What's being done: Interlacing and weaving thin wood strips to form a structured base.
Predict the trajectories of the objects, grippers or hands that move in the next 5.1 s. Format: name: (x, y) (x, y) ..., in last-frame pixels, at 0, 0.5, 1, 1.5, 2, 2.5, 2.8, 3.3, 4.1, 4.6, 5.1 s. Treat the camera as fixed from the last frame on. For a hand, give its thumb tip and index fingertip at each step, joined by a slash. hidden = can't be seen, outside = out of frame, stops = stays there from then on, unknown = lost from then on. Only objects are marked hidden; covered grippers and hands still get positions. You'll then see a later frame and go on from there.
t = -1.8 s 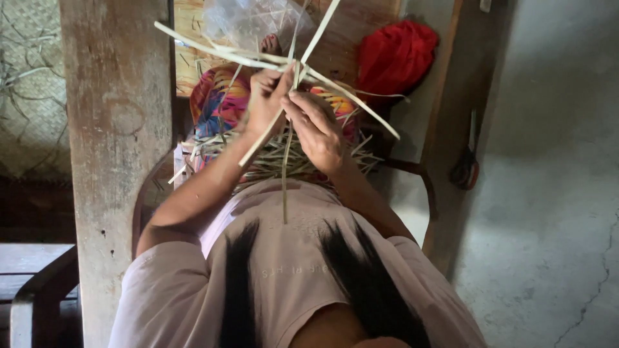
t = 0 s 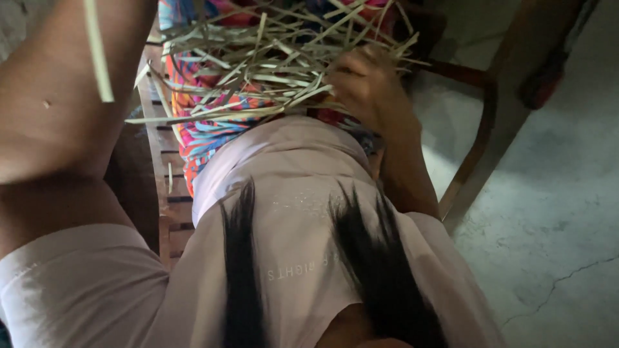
woven bunch of pale strips: (95, 39) (114, 1) outside outside outside outside outside outside outside outside outside
single thin pale strip: hidden (403, 83) outside outside outside hidden hidden hidden hidden hidden hidden
right hand: (331, 84)/(332, 82) (387, 89)/(377, 83) outside outside outside outside outside outside outside outside outside

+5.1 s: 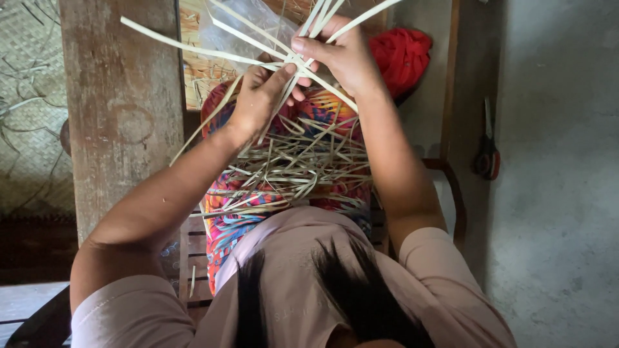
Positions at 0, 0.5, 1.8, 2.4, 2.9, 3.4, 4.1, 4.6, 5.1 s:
woven bunch of pale strips: (299, 66) (305, 66) (308, 74) (301, 75) (302, 77) (301, 77) (304, 82) (299, 76) (300, 75)
left hand: (294, 67)/(306, 77) (289, 73)/(307, 74) (304, 86)/(301, 78) (303, 87)/(290, 77) (304, 88)/(280, 86) (305, 83)/(299, 71) (312, 96)/(314, 81) (308, 84)/(307, 78) (305, 78)/(303, 74)
right hand: (292, 43)/(295, 44) (302, 49)/(305, 46) (299, 65)/(308, 55) (297, 60)/(305, 53) (296, 68)/(306, 60) (292, 68)/(299, 63) (298, 70)/(304, 66) (296, 70)/(301, 67) (298, 59)/(303, 61)

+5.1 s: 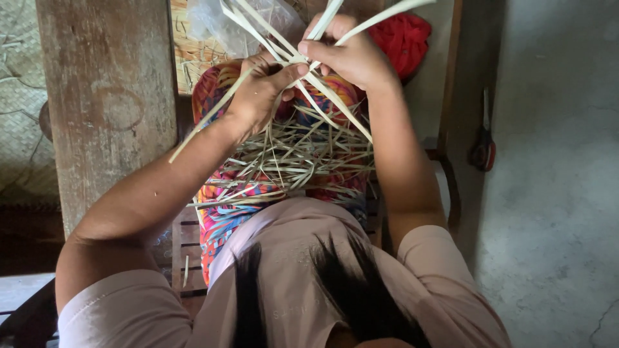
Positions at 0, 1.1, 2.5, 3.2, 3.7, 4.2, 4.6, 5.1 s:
woven bunch of pale strips: (302, 64) (291, 62) (282, 60) (294, 53) (296, 56) (292, 57) (291, 58) (300, 61)
left hand: (307, 67)/(306, 63) (284, 49)/(287, 65) (280, 42)/(278, 76) (297, 51)/(278, 74) (294, 51)/(274, 67) (298, 58)/(290, 55) (296, 56)/(278, 62) (304, 64)/(280, 75)
right hand: (300, 46)/(305, 49) (296, 58)/(291, 56) (292, 61)/(284, 56) (302, 45)/(311, 43) (303, 68)/(310, 47) (303, 49)/(318, 25) (308, 61)/(305, 52) (312, 68)/(312, 58)

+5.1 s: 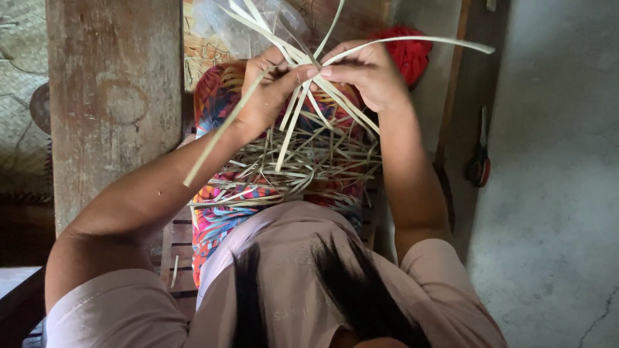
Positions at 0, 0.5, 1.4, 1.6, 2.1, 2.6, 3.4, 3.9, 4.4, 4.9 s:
woven bunch of pale strips: (311, 68) (285, 44) (285, 44) (285, 42) (284, 41) (285, 41) (286, 45) (294, 52) (301, 60) (300, 64)
left hand: (316, 70)/(291, 80) (292, 42)/(267, 60) (291, 37)/(283, 66) (291, 37)/(283, 64) (289, 35)/(284, 61) (291, 37)/(266, 66) (293, 40)/(278, 61) (301, 48)/(295, 58) (308, 59)/(303, 71) (303, 60)/(304, 67)
right hand: (323, 75)/(323, 65) (365, 36)/(359, 8) (395, 50)/(358, 32) (402, 50)/(361, 28) (391, 49)/(342, 19) (377, 45)/(329, 28) (377, 46)/(346, 29) (316, 65)/(314, 55) (312, 75)/(310, 64) (306, 66)/(314, 70)

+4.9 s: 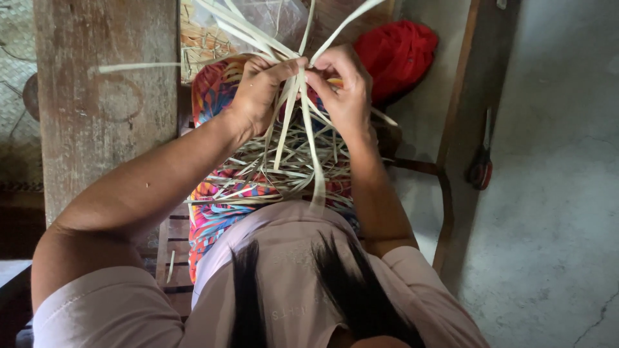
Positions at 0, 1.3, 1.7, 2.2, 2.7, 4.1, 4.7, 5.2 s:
woven bunch of pale strips: (302, 66) (302, 71) (303, 70) (307, 75) (311, 81) (306, 72) (302, 77) (315, 74)
left hand: (305, 61)/(306, 68) (310, 65)/(304, 77) (309, 64)/(304, 77) (312, 70)/(310, 81) (319, 79)/(321, 87) (300, 56)/(310, 54) (304, 64)/(312, 66) (310, 83)/(312, 78)
right hand: (308, 68)/(316, 72) (305, 92)/(320, 83) (301, 98)/(321, 81) (304, 87)/(333, 62) (309, 93)/(328, 68) (306, 97)/(324, 56) (297, 90)/(306, 56) (313, 69)/(314, 63)

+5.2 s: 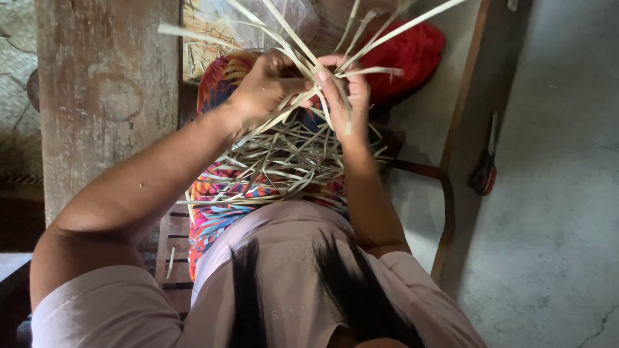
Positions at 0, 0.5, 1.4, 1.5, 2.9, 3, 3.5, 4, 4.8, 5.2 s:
woven bunch of pale strips: (322, 77) (315, 72) (313, 75) (319, 75) (328, 85) (330, 85) (331, 86) (330, 79) (328, 76) (334, 72)
left hand: (317, 86)/(320, 81) (312, 67)/(306, 63) (308, 62)/(300, 63) (316, 72)/(310, 53) (318, 87)/(318, 73) (318, 86)/(317, 71) (313, 95)/(310, 62) (316, 99)/(322, 91) (324, 91)/(322, 91) (323, 87)/(309, 80)
right hand: (321, 72)/(322, 66) (315, 69)/(314, 62) (309, 78)/(312, 69) (317, 75)/(320, 64) (322, 86)/(323, 76) (322, 87)/(325, 78) (313, 96)/(320, 77) (323, 84)/(328, 74) (334, 76)/(319, 73) (324, 73)/(323, 68)

